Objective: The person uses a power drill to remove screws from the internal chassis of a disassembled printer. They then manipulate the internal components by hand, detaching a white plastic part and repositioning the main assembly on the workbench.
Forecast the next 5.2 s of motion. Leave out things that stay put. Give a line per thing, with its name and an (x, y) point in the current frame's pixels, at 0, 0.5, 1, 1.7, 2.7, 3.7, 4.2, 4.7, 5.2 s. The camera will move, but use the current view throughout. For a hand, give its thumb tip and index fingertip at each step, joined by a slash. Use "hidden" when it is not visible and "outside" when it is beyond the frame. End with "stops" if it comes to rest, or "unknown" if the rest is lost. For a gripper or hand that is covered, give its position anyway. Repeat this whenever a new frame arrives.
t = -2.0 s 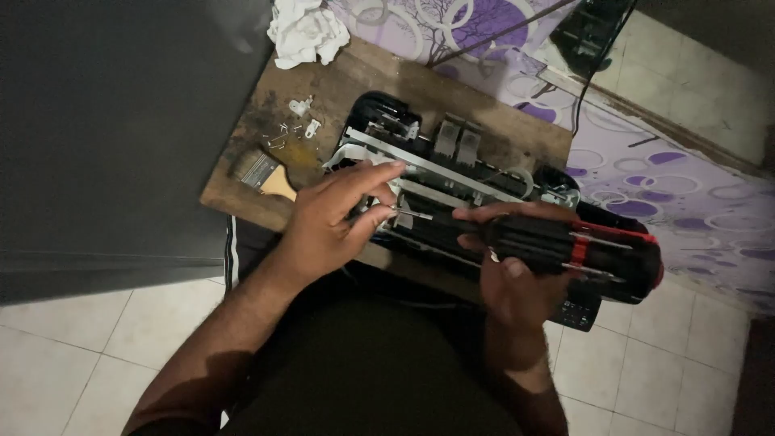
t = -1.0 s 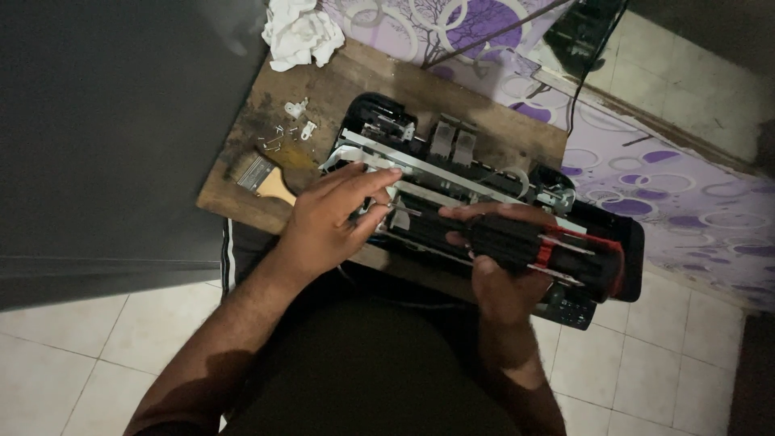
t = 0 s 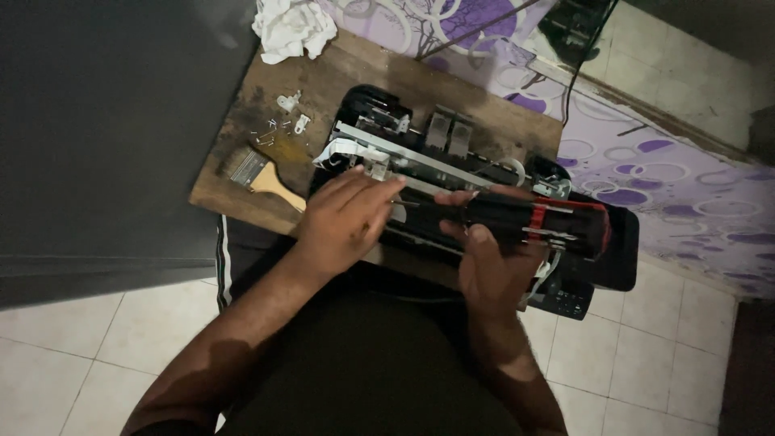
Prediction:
black and red multi-bit screwdriver: (515, 219) (554, 240) (715, 333) (703, 327) (632, 240) (598, 226) (592, 222) (606, 231) (599, 222)
left hand: (390, 199)/(403, 181) (430, 208)/(436, 192) (527, 260)/(559, 243) (469, 254)/(495, 237) (465, 260)/(492, 243) (467, 262)/(489, 242) (473, 263)/(491, 242) (478, 260)/(497, 245) (488, 263)/(506, 247)
right hand: (476, 227)/(498, 185) (516, 245)/(537, 210) (676, 335)/(687, 295) (660, 318)/(678, 292) (582, 258)/(602, 244) (568, 247)/(589, 232) (567, 252)/(588, 226) (587, 255)/(596, 242) (579, 248)/(592, 237)

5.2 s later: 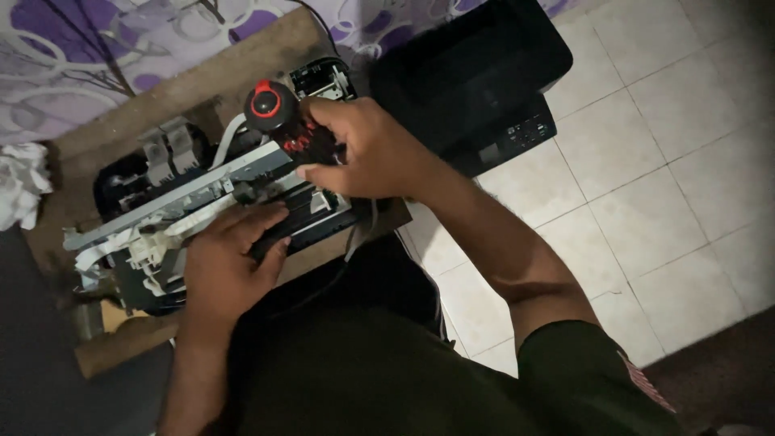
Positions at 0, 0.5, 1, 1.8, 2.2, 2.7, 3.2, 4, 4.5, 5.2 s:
black and red multi-bit screwdriver: (286, 125) (284, 131) (281, 137) (296, 135) (302, 134) (310, 134) (308, 126) (305, 140) stops
left hand: (285, 234)/(285, 206) (286, 237)/(285, 210) (285, 236)/(287, 211) (337, 210)/(303, 163) (339, 189)/(336, 175) (326, 176)/(309, 183) (350, 174)/(337, 155) (334, 169)/(349, 150) (334, 168)/(309, 180) (328, 173)/(304, 189)
right hand: (298, 167)/(301, 143) (311, 180)/(315, 161) (305, 183)/(305, 165) (290, 186)/(282, 112) (276, 183)/(278, 117) (282, 170)/(272, 110) (268, 162)/(261, 96) (301, 156)/(264, 123) (304, 173)/(265, 104) (272, 183)/(280, 98)

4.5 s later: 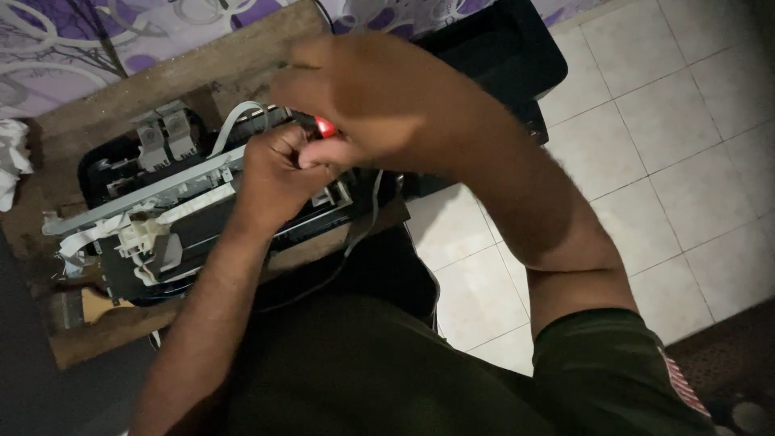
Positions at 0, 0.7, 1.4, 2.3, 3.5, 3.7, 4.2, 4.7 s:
black and red multi-bit screwdriver: (318, 130) (312, 130) (309, 158) (306, 155) (313, 144) (317, 135) (132, 361) (69, 324)
left hand: (340, 161)/(315, 172) (331, 166)/(308, 181) (336, 162)/(320, 175) (340, 163)/(341, 134) (331, 167)/(335, 173) (320, 184)/(316, 136) (168, 359)/(106, 279) (91, 355)/(63, 330)
right hand: (314, 164)/(279, 92) (281, 173)/(295, 86) (328, 147)/(289, 150) (322, 154)/(293, 151) (310, 147)/(293, 105) (310, 164)/(292, 115) (86, 392)/(112, 366) (150, 359)/(119, 253)

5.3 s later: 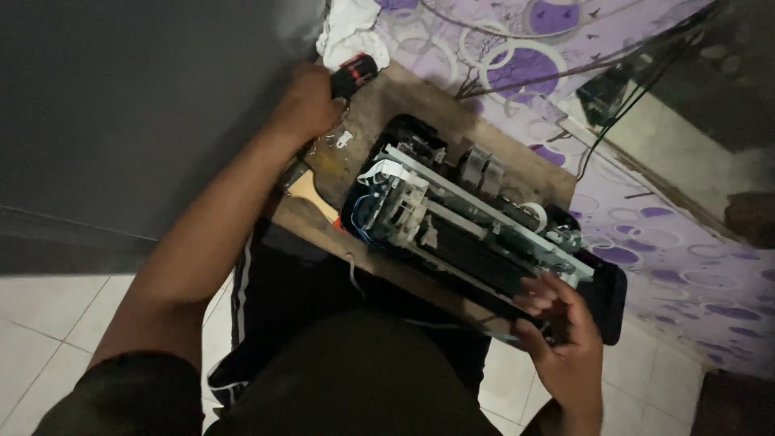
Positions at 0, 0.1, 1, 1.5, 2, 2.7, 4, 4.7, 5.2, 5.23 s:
thin grey cable: (442, 327) (442, 327) (442, 327) (480, 335) (502, 337) (485, 309) (481, 290) stops
left hand: (339, 102)/(330, 90) (348, 95)/(337, 84) (368, 251)/(379, 238) (466, 344)/(469, 327) (504, 362)/(490, 350) (477, 308)/(460, 316) (472, 296)/(458, 294) (472, 305)/(459, 300) (476, 298)/(453, 298) (476, 297)/(453, 297)
right hand: (519, 322)/(546, 275) (532, 326)/(556, 280) (530, 358)/(536, 344) (553, 357)/(557, 353) (538, 338)/(550, 329) (530, 331)/(532, 326) (526, 312)/(530, 321) (520, 309)/(530, 323) (526, 313)/(529, 325) (526, 313)/(531, 325)

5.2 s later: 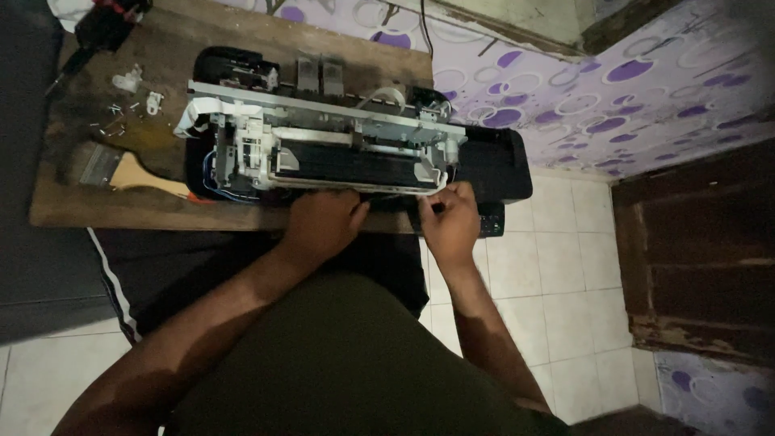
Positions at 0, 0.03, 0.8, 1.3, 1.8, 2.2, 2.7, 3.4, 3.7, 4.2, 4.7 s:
thin grey cable: (390, 197) (389, 196) (372, 196) (364, 194) (356, 195) (357, 194) (344, 202) (309, 200) (317, 198) (314, 198) (324, 193)
left hand: (367, 203)/(349, 214) (367, 202)/(348, 214) (361, 201)/(345, 212) (357, 204)/(350, 205) (358, 203)/(347, 204) (364, 206)/(348, 214) (347, 204)/(332, 213) (335, 201)/(323, 208) (338, 198)/(323, 213) (339, 199)/(319, 215) (346, 201)/(331, 217)
right hand: (423, 197)/(429, 205) (422, 197)/(430, 205) (395, 195)/(411, 163) (394, 190)/(414, 165) (394, 190)/(410, 165) (395, 189)/(415, 161) (383, 202)/(409, 163) (366, 191)/(397, 170) (366, 191)/(392, 171) stops

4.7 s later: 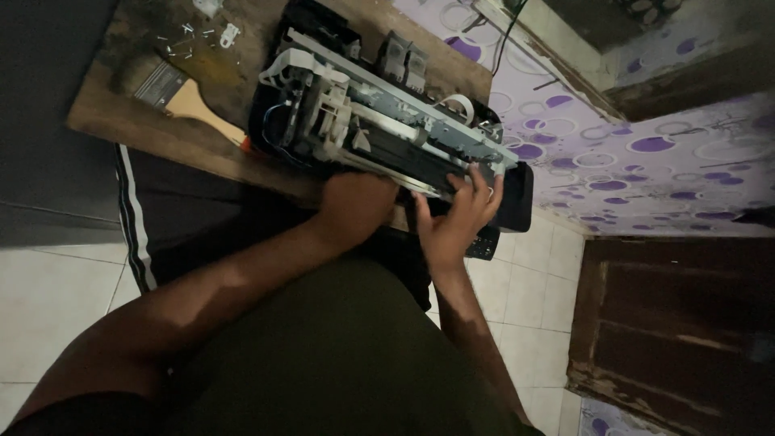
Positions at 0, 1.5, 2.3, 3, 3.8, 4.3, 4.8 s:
disassembled printer chassis: (378, 119) (377, 129) (389, 126) (390, 104) (387, 96) stops
thin grey cable: (404, 188) (442, 178) (442, 178) (442, 178) (442, 178) (442, 178) hidden
left hand: (395, 196)/(378, 208) (304, 171)/(267, 101) (308, 159)/(278, 108) (309, 130)/(290, 80) (307, 125)/(292, 82) (310, 124)/(293, 91) (299, 118)/(300, 64)
right hand: (416, 193)/(449, 181) (448, 228)/(510, 204) (456, 223)/(517, 199) (456, 199)/(515, 178) (468, 200)/(514, 190) (460, 200)/(510, 191) (466, 193)/(516, 187)

